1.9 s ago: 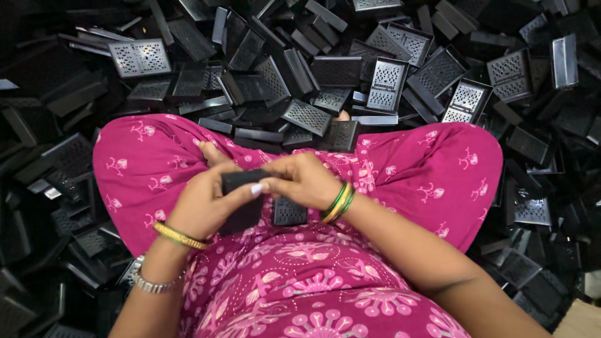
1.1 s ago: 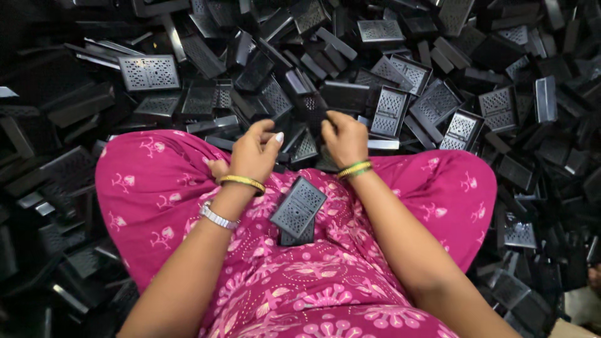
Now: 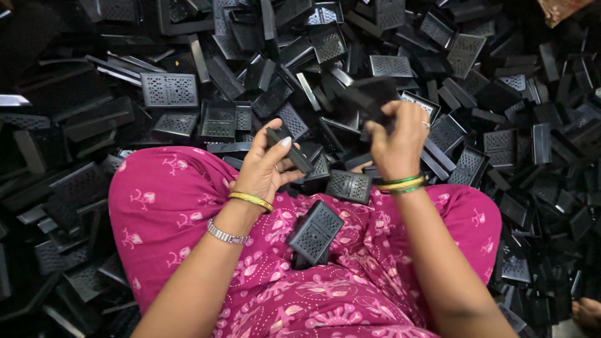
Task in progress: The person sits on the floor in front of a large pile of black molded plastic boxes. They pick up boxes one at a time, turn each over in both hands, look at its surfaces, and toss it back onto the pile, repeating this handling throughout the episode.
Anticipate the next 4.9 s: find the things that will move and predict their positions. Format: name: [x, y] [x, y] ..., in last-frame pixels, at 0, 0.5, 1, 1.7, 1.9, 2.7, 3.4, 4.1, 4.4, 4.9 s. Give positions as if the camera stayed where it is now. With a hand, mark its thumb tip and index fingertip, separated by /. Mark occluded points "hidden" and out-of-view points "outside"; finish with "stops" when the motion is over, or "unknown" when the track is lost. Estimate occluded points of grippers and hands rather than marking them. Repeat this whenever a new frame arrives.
black perforated plastic box: [288, 150] [288, 150] [289, 158] [298, 173] [297, 177] [281, 272] [286, 268] stops
black plastic box half: [370, 101] [364, 137] [304, 162] [304, 172] [301, 175] hidden hidden hidden hidden hidden
left hand: [285, 143]/[280, 122] [289, 152]/[277, 123] [291, 163]/[284, 130] [294, 172]/[285, 143] [296, 181]/[285, 148] [280, 248]/[274, 236] [298, 189]/[294, 176] [259, 148]/[268, 146] [269, 150]/[276, 144] [297, 185]/[289, 164]
right hand: [373, 126]/[388, 113] [381, 134]/[379, 125] [318, 177]/[313, 153] [315, 185]/[307, 164] [308, 190]/[301, 166] [295, 232]/[295, 220] [430, 115]/[452, 95] [369, 94]/[378, 98] unknown

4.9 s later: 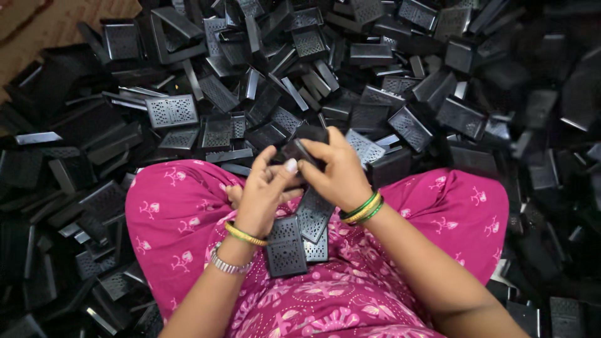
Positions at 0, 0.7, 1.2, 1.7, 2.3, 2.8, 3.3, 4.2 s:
black perforated plastic box: [302, 150] [308, 172] [301, 178] [305, 177] [306, 182] [291, 182] [258, 267] [267, 264]
left hand: [288, 166]/[283, 149] [279, 164]/[285, 139] [284, 176]/[276, 146] [292, 176]/[277, 147] [300, 181]/[284, 152] [280, 175]/[272, 152] [263, 239]/[257, 228] [222, 155]/[258, 160]
right hand: [299, 164]/[295, 142] [306, 171]/[320, 128] [299, 173]/[296, 138] [312, 167]/[299, 150] [310, 171]/[298, 157] [285, 208]/[294, 158] [333, 158]/[336, 131] [313, 154]/[322, 143]

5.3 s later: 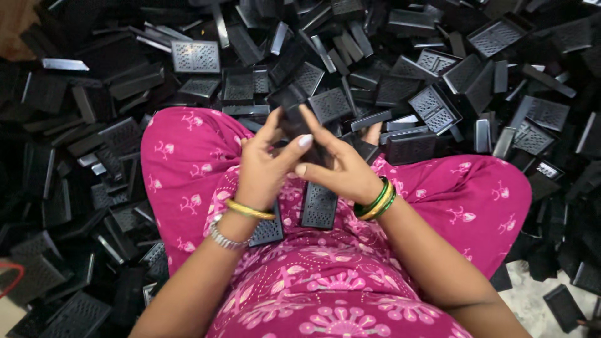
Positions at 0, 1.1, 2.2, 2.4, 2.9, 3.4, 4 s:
black perforated plastic box: [293, 122] [279, 147] [269, 162] [245, 212] [253, 224] stops
black plastic box half: [300, 115] [278, 144] hidden hidden hidden hidden hidden
black perforated plastic box: hidden hidden hidden hidden [352, 82] [452, 66] [464, 71]
left hand: [305, 142]/[290, 109] [261, 146]/[254, 121] [236, 168]/[241, 143] [227, 190]/[228, 171] [284, 136]/[272, 110] [339, 98]/[329, 94] [366, 58]/[374, 47]
right hand: [304, 157]/[306, 114] [287, 171]/[283, 137] [302, 158]/[292, 146] [362, 119]/[355, 101] [361, 104]/[364, 93] [450, 74]/[460, 67] [451, 73]/[462, 65]

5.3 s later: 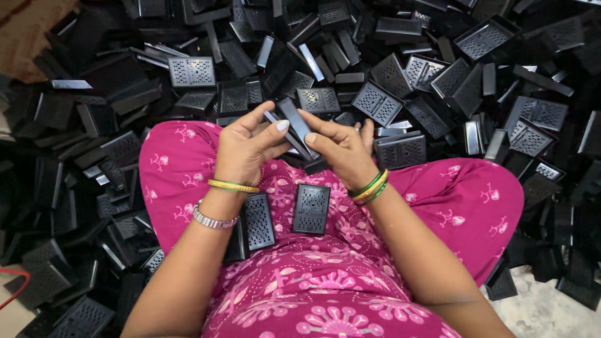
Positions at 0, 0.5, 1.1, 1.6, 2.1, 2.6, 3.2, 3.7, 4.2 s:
black perforated plastic box: [311, 208] [311, 208] [311, 208] [311, 208] [321, 203] [302, 211] [429, 279] hidden hidden
black perforated plastic box: [258, 221] [258, 221] [258, 221] [258, 221] [265, 227] [278, 211] [409, 271] hidden hidden
black perforated plastic box: [236, 238] [236, 238] [236, 238] [228, 230] [258, 221] [285, 207] [419, 272] hidden hidden
black perforated plastic box: [299, 127] [289, 136] [292, 172] [315, 214] [323, 194] [311, 209] [440, 279] hidden hidden
left hand: [279, 125]/[274, 102] [281, 129]/[272, 101] [296, 167]/[296, 141] [240, 233]/[216, 198] [279, 227]/[242, 189] [266, 179]/[270, 165] [412, 273]/[390, 183] [366, 261]/[372, 227] [344, 222]/[348, 192]
right hand: [310, 139]/[300, 115] [300, 143]/[290, 118] [307, 162]/[301, 140] [311, 220]/[323, 177] [314, 211]/[323, 178] [319, 194]/[299, 190] [459, 296]/[466, 213] unknown

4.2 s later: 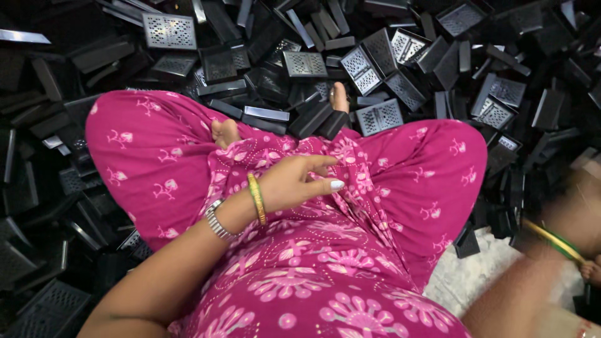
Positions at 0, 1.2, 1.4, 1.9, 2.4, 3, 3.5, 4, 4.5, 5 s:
black perforated plastic box: hidden [287, 62] [262, 97] [299, 170] stops
black perforated plastic box: hidden hidden hidden hidden [354, 67] [352, 62] [309, 55] [282, 120] [309, 66] [282, 96]
black plastic box half: hidden hidden hidden hidden hidden [246, 65] [288, 90] [253, 83] [301, 86] [267, 93]
left hand: [337, 186]/[337, 161] [232, 102]/[236, 88] [256, 118]/[256, 95] [287, 168]/[293, 160] [278, 78]/[268, 64] [277, 90]/[275, 88] [281, 77]/[279, 64] [257, 77]/[280, 80] [298, 117]/[286, 62] [270, 94]/[249, 62]

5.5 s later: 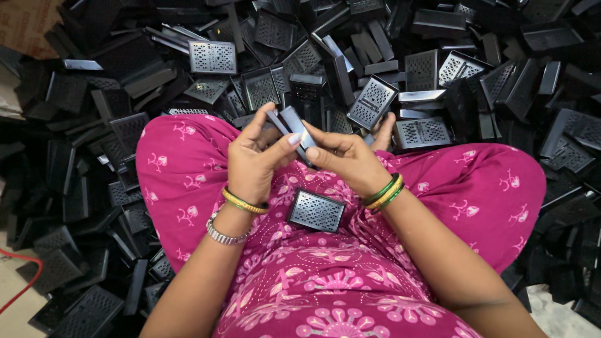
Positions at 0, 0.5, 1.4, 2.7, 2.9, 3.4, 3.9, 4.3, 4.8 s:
black perforated plastic box: [298, 133] [289, 133] [261, 197] [288, 198] stops
black perforated plastic box: hidden hidden hidden [305, 122] [304, 122] [303, 209] [314, 208] stops
black plastic box half: hidden hidden hidden hidden hidden hidden [293, 137] [272, 110] [257, 110]
black plastic box half: hidden hidden hidden hidden hidden hidden [320, 117] [297, 114] [328, 81]
left hand: [291, 140]/[274, 106] [286, 145]/[265, 109] [263, 195]/[263, 169] [295, 130]/[286, 118] [290, 126]/[283, 116] [281, 193]/[292, 184] [277, 143]/[279, 137] [278, 100]/[283, 100] [227, 90]/[243, 66]
right hand: [313, 154]/[302, 126] [305, 159]/[298, 128] [279, 213]/[276, 166] [305, 138]/[315, 110] [305, 138]/[312, 109] [333, 212]/[333, 201] [326, 124]/[331, 113] [303, 122]/[303, 119] [338, 97]/[349, 69]

